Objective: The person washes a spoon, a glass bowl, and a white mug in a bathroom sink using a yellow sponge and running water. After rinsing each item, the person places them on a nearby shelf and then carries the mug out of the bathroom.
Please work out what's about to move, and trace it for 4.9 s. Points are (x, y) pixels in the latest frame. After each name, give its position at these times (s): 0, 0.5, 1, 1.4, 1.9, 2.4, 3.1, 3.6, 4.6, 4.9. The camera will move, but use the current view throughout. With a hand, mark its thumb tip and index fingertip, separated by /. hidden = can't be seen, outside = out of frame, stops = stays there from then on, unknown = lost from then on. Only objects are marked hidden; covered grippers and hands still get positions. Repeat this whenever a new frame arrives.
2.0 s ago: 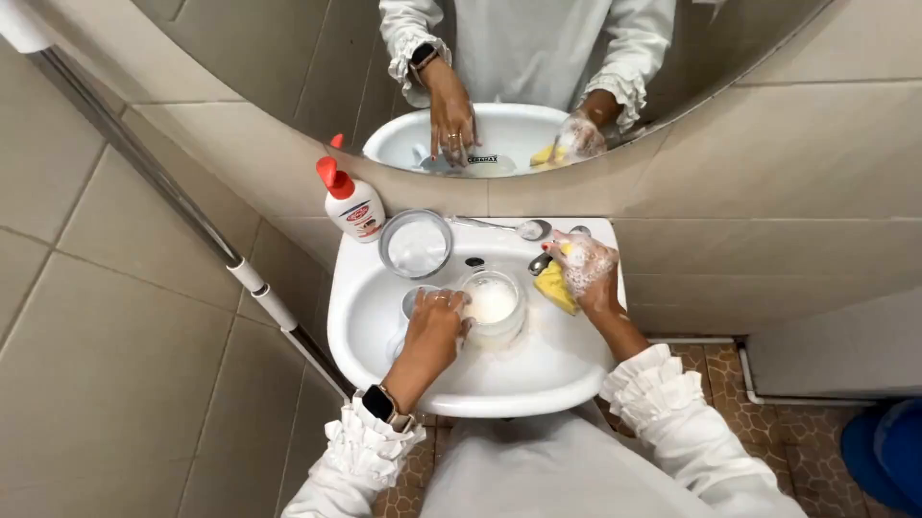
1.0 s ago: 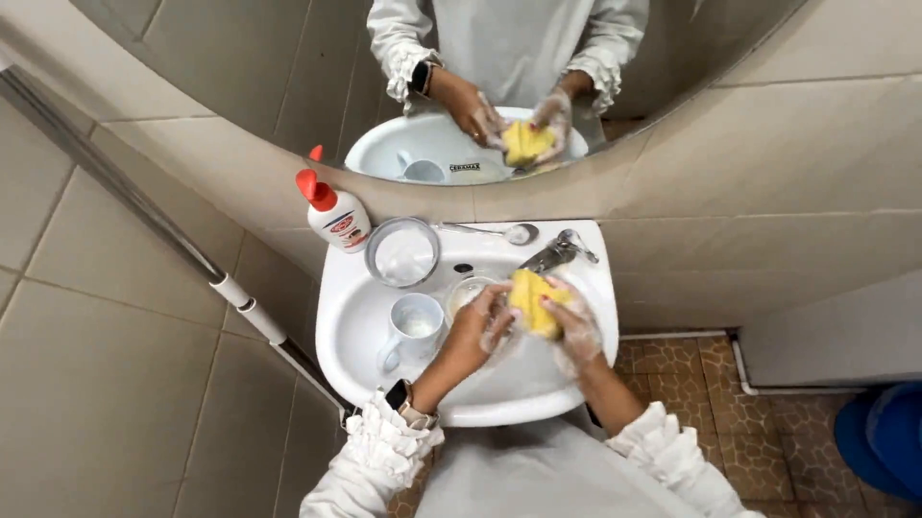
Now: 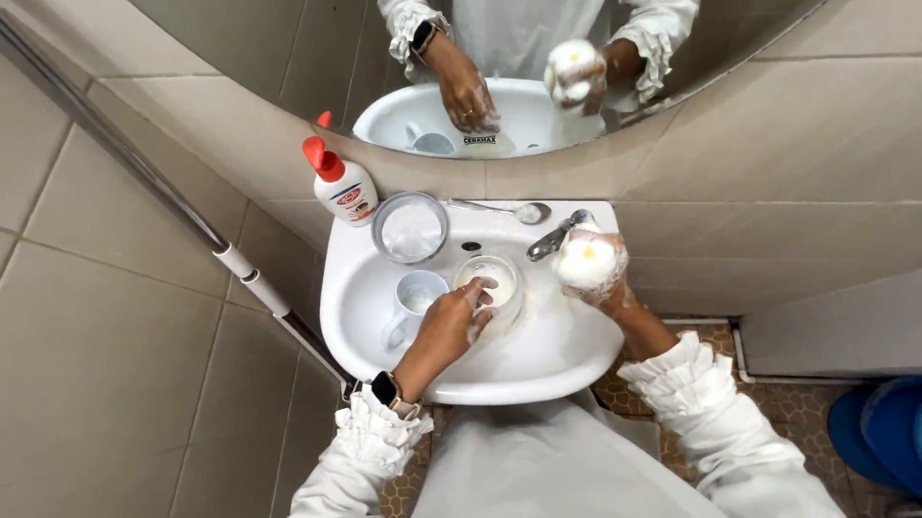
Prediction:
yellow sponge with green scouring side: (588, 258) (563, 272) (578, 275) (557, 335) (577, 296) (566, 301) (560, 335) (579, 294) outside outside
left hand: (490, 315)/(492, 287) (548, 308)/(549, 277) (520, 315)/(527, 302) (515, 329)/(510, 300) (568, 309)/(545, 273) (560, 307)/(528, 274) (498, 318)/(495, 293) (561, 309)/(555, 284) outside outside
right hand: (564, 294)/(590, 232) (571, 300)/(562, 243) (543, 285)/(555, 255) (566, 352)/(544, 321) (596, 288)/(582, 249) (575, 321)/(569, 274) (576, 328)/(569, 317) (609, 313)/(621, 283) outside outside

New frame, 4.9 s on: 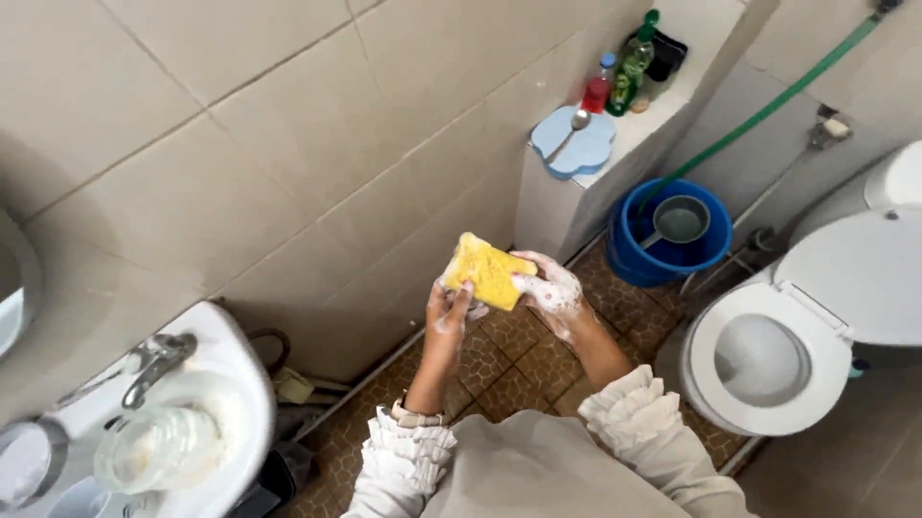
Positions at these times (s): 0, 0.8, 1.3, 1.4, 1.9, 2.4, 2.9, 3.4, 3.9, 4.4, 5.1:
yellow sponge with green scouring side: (490, 270) (143, 418) (222, 422) (224, 421) (94, 430) (68, 399) (98, 407) (68, 450) (56, 452) (185, 425) (230, 372)
left hand: (469, 279)/(463, 266) (188, 452)/(171, 414) (207, 427)/(212, 416) (221, 427)/(221, 420) (176, 431)/(173, 418) (208, 419)/(195, 399) (143, 433)/(123, 418) (150, 460)/(146, 419) (175, 445)/(149, 438) (231, 441)/(227, 416) (265, 374)/(231, 355)
right hand: (510, 275)/(513, 251) (208, 432)/(225, 424) (304, 417)/(287, 409) (287, 411)/(292, 387) (152, 401)/(158, 394) (110, 386)/(95, 391) (159, 400)/(137, 392) (96, 453)/(91, 423) (59, 480)/(84, 420) (225, 428)/(226, 428) (315, 347)/(308, 308)

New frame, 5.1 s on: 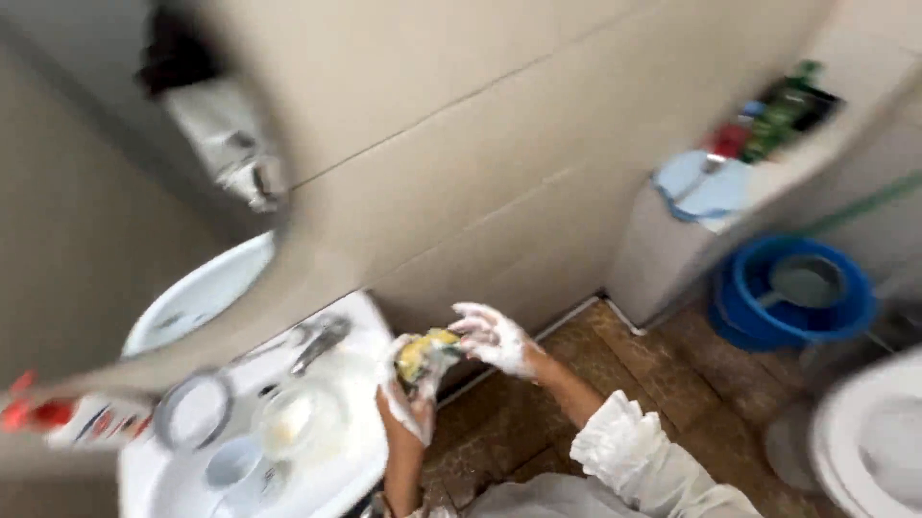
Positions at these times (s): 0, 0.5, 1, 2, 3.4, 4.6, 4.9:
yellow sponge with green scouring side: (428, 354) outside outside (882, 75) (871, 52) hidden hidden
left hand: (430, 366)/(404, 343) (892, 322)/(856, 261) outside (812, 157)/(800, 155) (727, 163)/(726, 163) (359, 479)/(349, 473) (303, 467)/(289, 457)
right hand: (466, 350)/(458, 313) (883, 322)/(901, 303) outside (869, 99)/(870, 99) (750, 174)/(740, 169) (337, 401)/(324, 397) (310, 382)/(296, 381)

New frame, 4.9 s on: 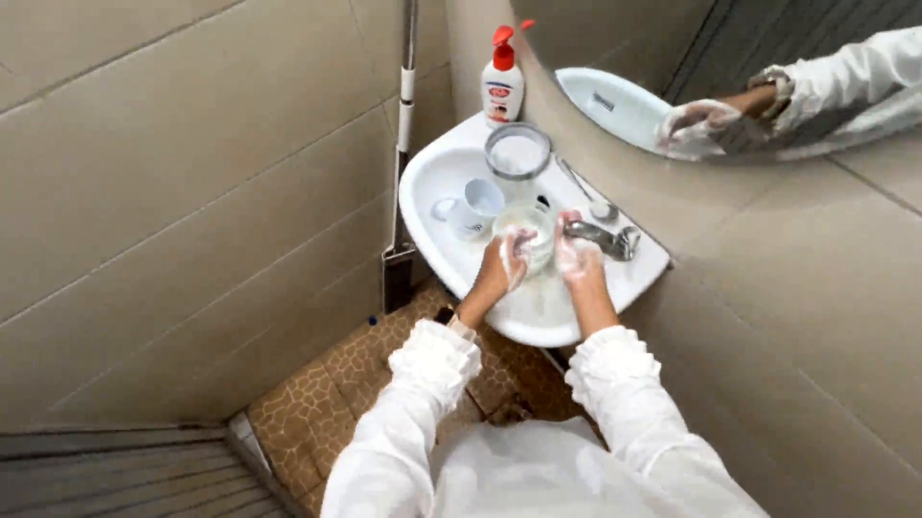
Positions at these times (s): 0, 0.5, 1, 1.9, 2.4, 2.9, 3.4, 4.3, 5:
left hand: (526, 251)/(530, 236) (554, 239)/(564, 224) (561, 258)/(569, 255) (486, 243)/(527, 234) (550, 231)/(563, 217) (585, 253)/(587, 245) (559, 240)/(568, 234) (538, 208)/(556, 201) (506, 248)/(509, 250)
right hand: (581, 227)/(578, 215) (590, 243)/(587, 233) (589, 260)/(576, 260) (569, 208)/(555, 203) (536, 249)/(540, 228) (564, 277)/(558, 282) (571, 248)/(576, 240) (565, 226)/(576, 209) (556, 231)/(572, 226)

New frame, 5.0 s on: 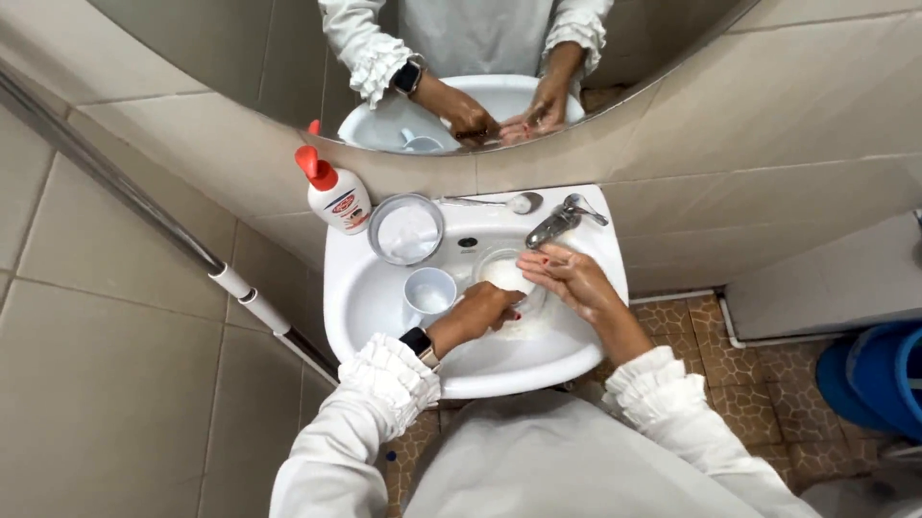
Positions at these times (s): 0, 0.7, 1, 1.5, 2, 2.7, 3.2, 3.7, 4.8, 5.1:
left hand: (513, 314)/(515, 313) (509, 312)/(508, 296) (508, 309)/(507, 293) (516, 262)/(517, 254) (518, 230)/(511, 250) (499, 256)/(510, 257) (515, 279)/(501, 280) (512, 281)/(502, 281) (476, 231)/(496, 230) (485, 255)/(496, 257)
right hand: (547, 266)/(541, 246) (505, 231)/(504, 229) (502, 226)/(505, 237) (523, 250)/(520, 250) (556, 242)/(537, 242) (498, 267)/(484, 261) (545, 241)/(528, 234) (454, 277)/(445, 277) (480, 228)/(470, 229) (484, 263)/(480, 253)

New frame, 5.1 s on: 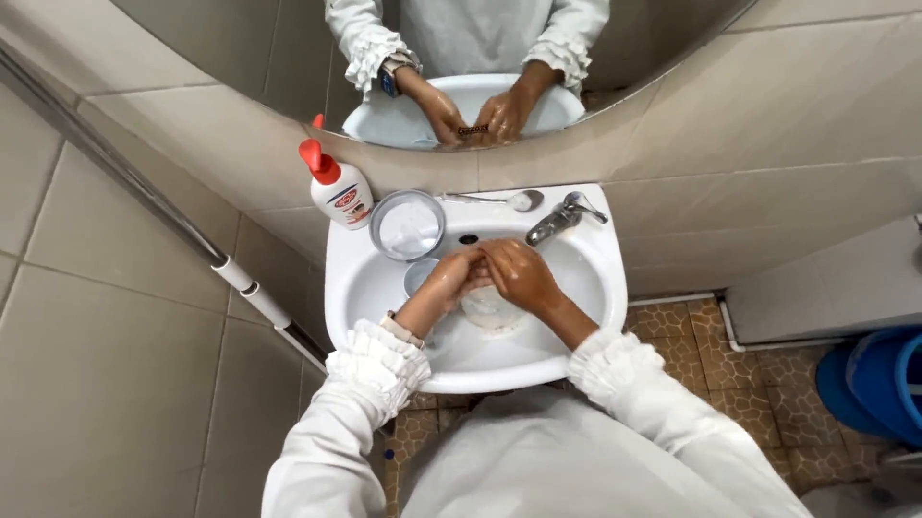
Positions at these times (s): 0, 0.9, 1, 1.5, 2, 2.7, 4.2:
metal spoon: (496, 200) (511, 215) (511, 215) (500, 207) (506, 258) (530, 263) (593, 253)
left hand: (486, 252)/(496, 254) (502, 208)/(499, 205) (502, 207)/(499, 206) (492, 222)/(491, 218) (494, 260)/(502, 258) (518, 263)/(520, 268) (543, 256)/(542, 253)
right hand: (485, 258)/(481, 249) (547, 265)/(543, 252) (546, 267)/(542, 254) (549, 266)/(542, 251) (542, 254)/(541, 239) (564, 260)/(562, 256) (624, 255)/(624, 241)

